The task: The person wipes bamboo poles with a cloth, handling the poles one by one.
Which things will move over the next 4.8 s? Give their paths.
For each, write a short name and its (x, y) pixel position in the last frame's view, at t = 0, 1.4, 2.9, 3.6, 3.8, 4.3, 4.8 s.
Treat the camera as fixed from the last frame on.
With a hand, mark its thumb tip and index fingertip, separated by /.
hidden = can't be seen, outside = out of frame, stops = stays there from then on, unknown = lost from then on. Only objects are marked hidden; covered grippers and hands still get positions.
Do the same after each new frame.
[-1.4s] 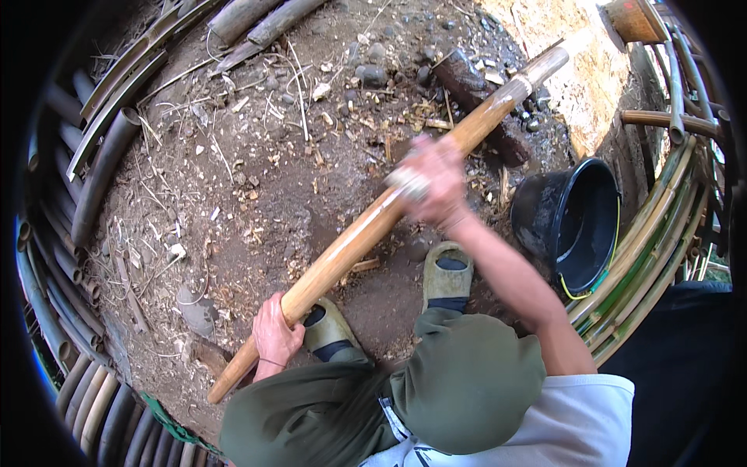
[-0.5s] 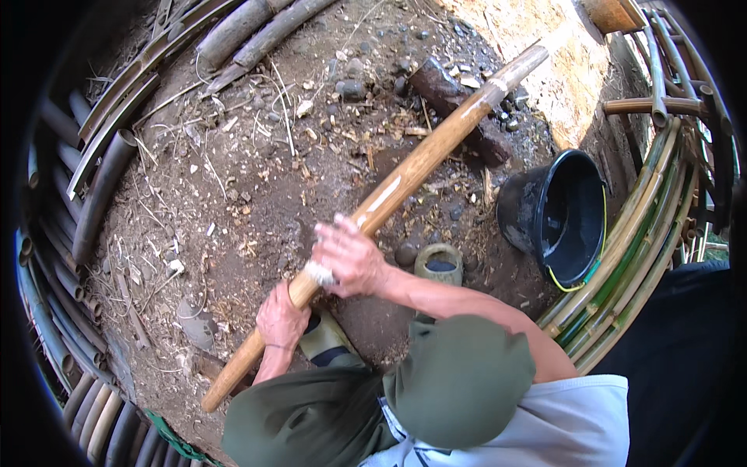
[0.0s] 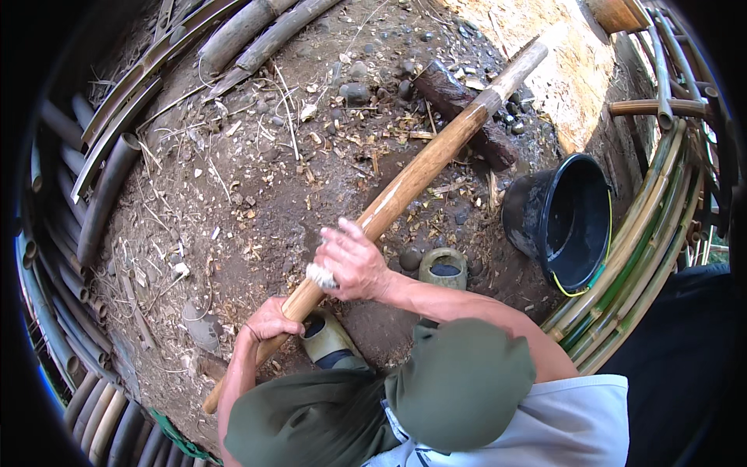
tan bamboo pole: (376, 218) (370, 218) (361, 237) (348, 245) (352, 242) (346, 246) (345, 259)
wet pale cloth: (323, 274) (470, 93) (425, 155) (359, 220) (375, 208) (367, 219) (364, 241)
left hand: (303, 330)/(302, 313) (300, 329)/(294, 309) (319, 310)/(301, 301) (320, 313)/(302, 299) (311, 315)/(289, 291) (304, 322)/(291, 302) (307, 338)/(314, 322)
right hand: (317, 268)/(328, 255) (462, 78)/(473, 85) (416, 154)/(416, 148) (352, 220)/(363, 208) (368, 208)/(372, 198) (358, 218)/(361, 207) (352, 244)/(355, 224)

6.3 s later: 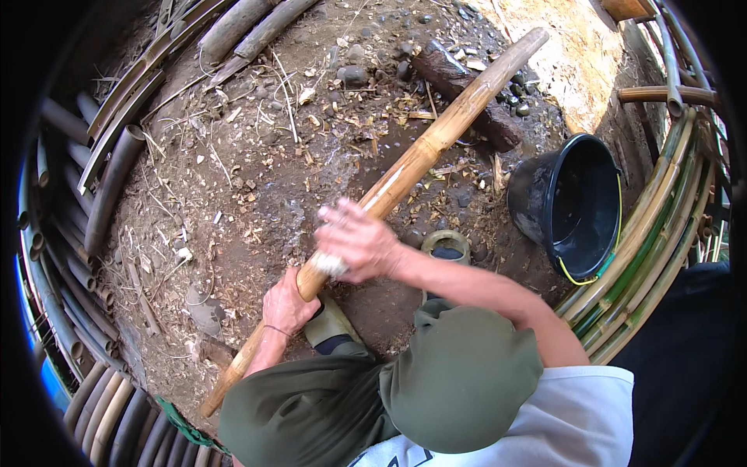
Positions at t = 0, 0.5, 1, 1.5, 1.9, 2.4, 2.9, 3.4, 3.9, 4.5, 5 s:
tan bamboo pole: (373, 208) (373, 194) (366, 233) (325, 254) (332, 262) (367, 228) (357, 243) (358, 239) (352, 247) (349, 250) (355, 247)
wet pale cloth: (330, 263) (329, 250) (590, 113) (545, 190) (575, 137) (329, 278) (415, 153) (431, 138) (379, 188) (376, 197) (421, 137)
left hand: (313, 294)/(297, 265) (305, 301)/(308, 277) (285, 354)/(276, 332) (282, 356)/(262, 332) (316, 309)/(299, 283) (323, 310)/(309, 294) (338, 297)/(317, 264) (324, 308)/(320, 280) (332, 295)/(316, 265) (333, 300)/(322, 271) (329, 299)/(316, 273)
right hand: (325, 265)/(326, 247) (320, 246)/(328, 227) (584, 87)/(579, 91) (534, 199)/(535, 185) (586, 117)/(568, 102) (323, 282)/(321, 263) (402, 151)/(407, 144) (416, 136)/(421, 129) (374, 185)/(380, 180) (366, 199)/(371, 186) (410, 136)/(418, 127)

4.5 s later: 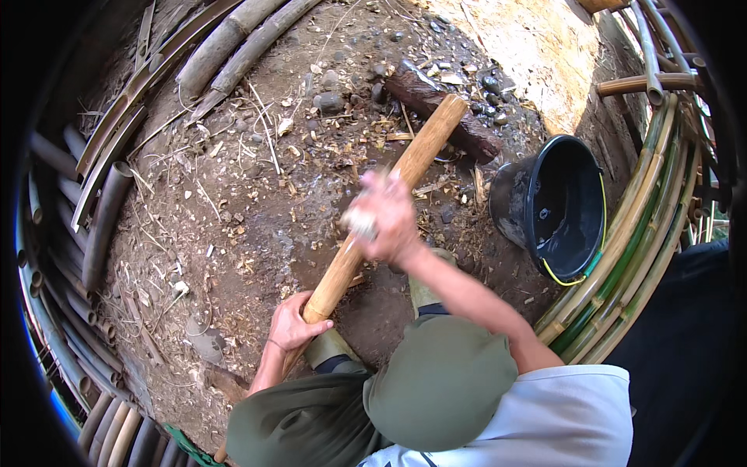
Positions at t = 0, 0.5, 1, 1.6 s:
wet pale cloth: (361, 222) (401, 158) (468, 77) (449, 114)
right hand: (351, 225)/(355, 211) (390, 159)/(397, 148) (454, 67)/(453, 68) (437, 125)/(455, 102)

